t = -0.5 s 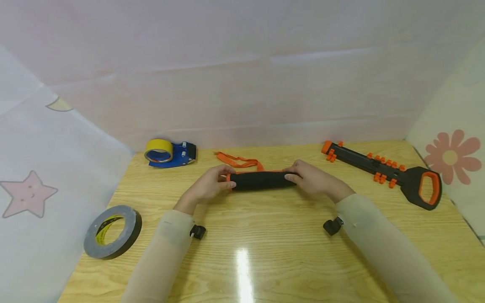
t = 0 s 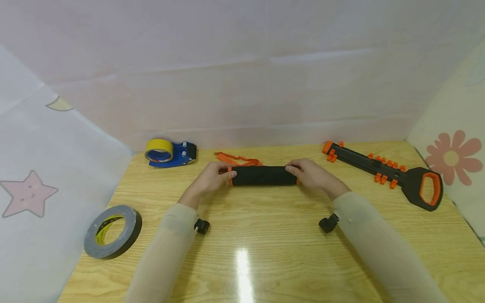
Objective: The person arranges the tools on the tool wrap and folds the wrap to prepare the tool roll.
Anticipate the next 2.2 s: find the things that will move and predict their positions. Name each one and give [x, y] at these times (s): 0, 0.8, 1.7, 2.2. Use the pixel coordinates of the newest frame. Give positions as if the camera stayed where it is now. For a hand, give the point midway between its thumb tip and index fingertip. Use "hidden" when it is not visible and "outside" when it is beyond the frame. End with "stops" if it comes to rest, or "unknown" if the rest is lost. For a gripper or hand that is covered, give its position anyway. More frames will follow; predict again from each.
black tool roll with orange strap: [262, 176] [262, 175] [263, 174] [265, 166]
left hand: [230, 173] [231, 168] [236, 173] [239, 166]

